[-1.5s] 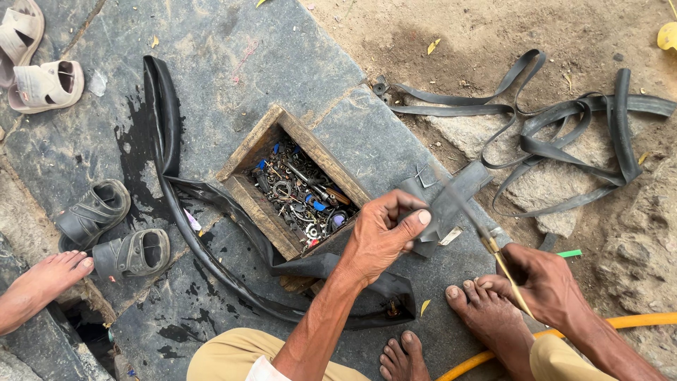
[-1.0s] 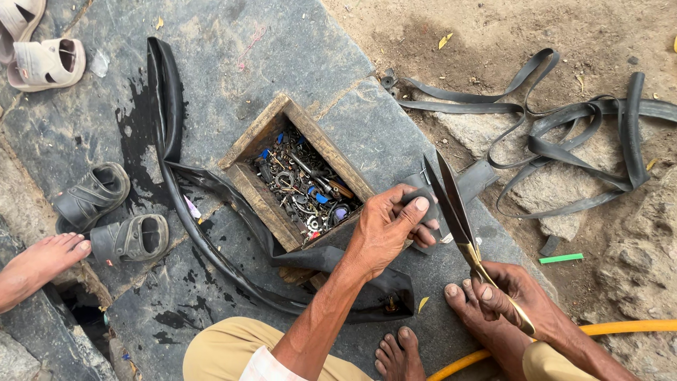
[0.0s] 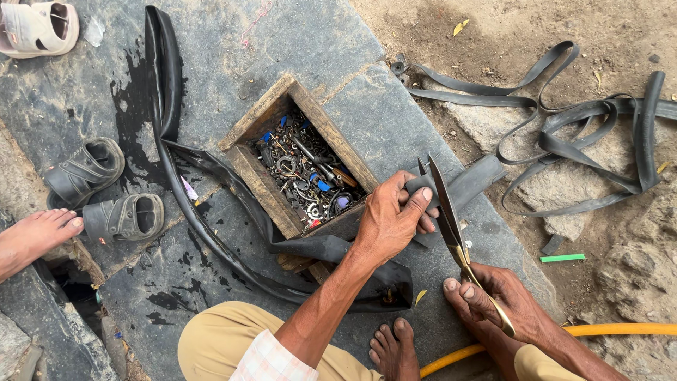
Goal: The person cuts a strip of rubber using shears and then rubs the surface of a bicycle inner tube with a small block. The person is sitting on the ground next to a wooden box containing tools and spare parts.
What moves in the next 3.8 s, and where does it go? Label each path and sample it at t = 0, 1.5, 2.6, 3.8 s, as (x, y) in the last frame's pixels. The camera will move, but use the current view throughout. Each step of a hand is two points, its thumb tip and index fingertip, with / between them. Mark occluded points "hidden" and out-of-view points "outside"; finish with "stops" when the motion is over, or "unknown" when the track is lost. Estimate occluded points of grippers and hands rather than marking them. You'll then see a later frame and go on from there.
metal shears with brass handles: (458, 252) (470, 218) stops
small grey rubber patch: (422, 187) (381, 170) (422, 203) (446, 224)
black bicycle inner tube: (217, 167) (217, 167) (241, 193) (256, 190)
left hand: (428, 191)/(427, 196) (388, 175)/(379, 207) (391, 275)/(354, 276) (398, 309)/(361, 247)
right hand: (450, 278)/(462, 304) (487, 232)/(474, 220) (437, 205)/(436, 201) (457, 222)/(452, 207)

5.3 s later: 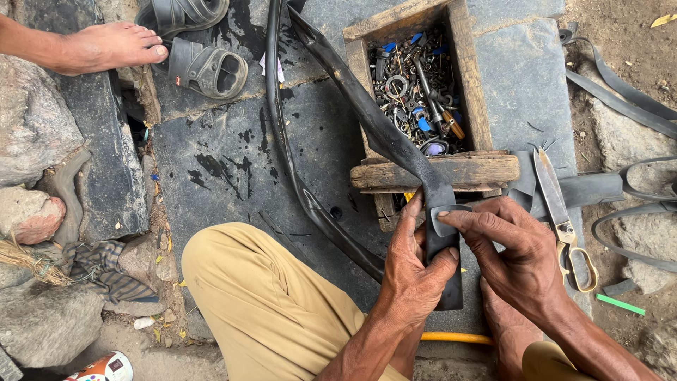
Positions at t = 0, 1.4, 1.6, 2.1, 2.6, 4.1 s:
small grey rubber patch: (449, 220) (445, 219) (442, 213) (404, 244) (393, 240) (443, 222)
black bicycle inner tube: (354, 95) (356, 93) (363, 93) (373, 89) (370, 94) (363, 76)
left hand: (454, 251)/(428, 189) (431, 227)/(433, 195) (431, 231)/(434, 196) (387, 247)/(396, 211) (375, 244)/(381, 213) (432, 228)/(428, 193)
right hand: (466, 231)/(448, 217) (471, 245)/(447, 223) (465, 244)/(449, 219) (487, 254)/(439, 267) (492, 239)/(449, 242) (466, 236)/(466, 218)

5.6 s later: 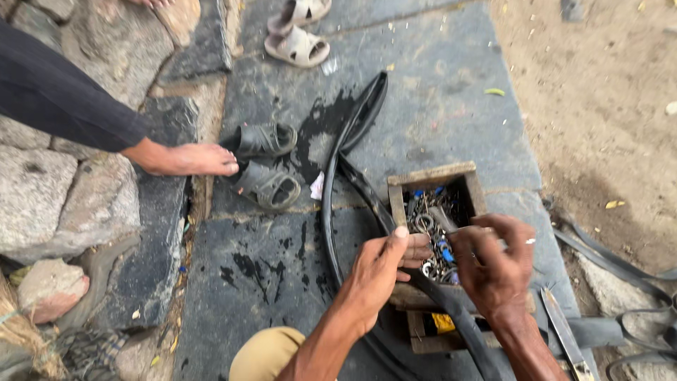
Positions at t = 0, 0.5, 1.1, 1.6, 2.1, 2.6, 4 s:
small grey rubber patch: (441, 220) (379, 217) (356, 239) (366, 267) (298, 278) (364, 238) (346, 265)
wooden sanding block: (450, 298) (449, 297) (544, 229) (471, 223) (424, 231) (424, 183) (422, 214)
left hand: (401, 229)/(426, 243) (376, 217)/(393, 220) (357, 249)/(367, 248) (362, 277)/(375, 268) (294, 292)/(313, 289) (359, 253)/(357, 240) (340, 274)/(354, 274)
right hand: (457, 237)/(462, 236) (449, 273)/(444, 265) (557, 221)/(553, 190) (519, 181)/(463, 178) (434, 194)/(413, 171) (404, 185)/(407, 156) (414, 171)/(427, 158)

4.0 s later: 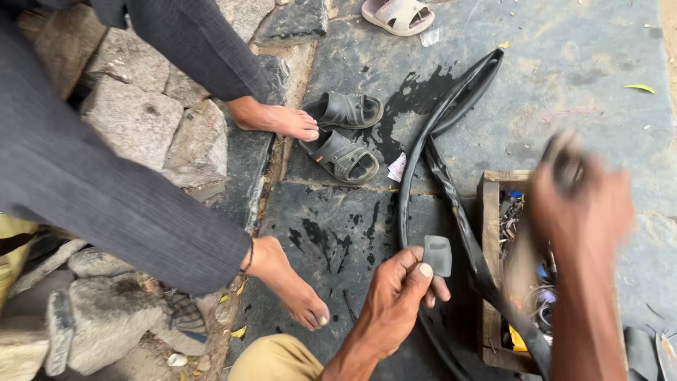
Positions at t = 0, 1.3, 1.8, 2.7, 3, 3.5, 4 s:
small grey rubber patch: (437, 255) (442, 256) (444, 253) (446, 254) (460, 221) (482, 166) (505, 111)
wooden sanding block: (540, 217) (548, 197) (532, 239) (547, 201) (490, 232) (505, 215) (635, 285)
left hand: (430, 263)/(443, 267) (438, 268)/(454, 252) (436, 261)/(453, 255) (441, 264)/(455, 244) (458, 280)/(475, 271) (465, 286)/(483, 263) (449, 230)/(461, 218)
right hand: (536, 168)/(552, 156) (540, 149)/(580, 134) (517, 188)/(538, 161) (543, 161)/(584, 145) (479, 183)/(508, 161) (509, 155)/(543, 135) (642, 236)/outside

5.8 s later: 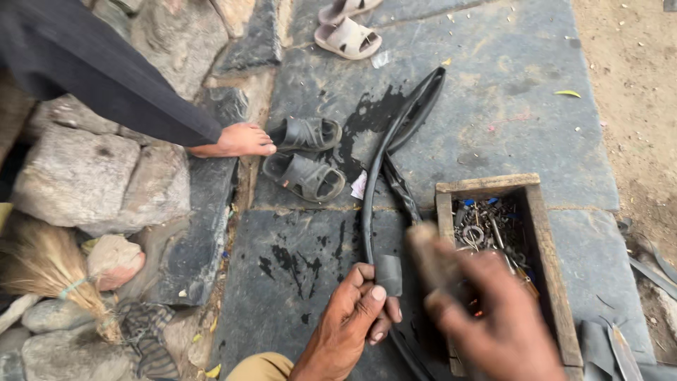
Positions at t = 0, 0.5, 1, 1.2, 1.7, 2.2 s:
small grey rubber patch: (388, 274) (386, 286) (384, 298) (383, 303) (392, 300) (389, 295)
wooden sanding block: (444, 280) (419, 312) (436, 312) (488, 256) (494, 288) (491, 298)
left hand: (381, 286)/(388, 284) (402, 329)/(417, 321) (402, 335)/(412, 339) (383, 309)/(398, 307) (386, 306)/(401, 302) (386, 301)/(392, 310)
right hand: (460, 302)/(463, 250) (420, 323)/(433, 273) (429, 257)/(450, 232) (489, 202)/(519, 193) (489, 256)/(499, 253) (480, 275)/(483, 251)

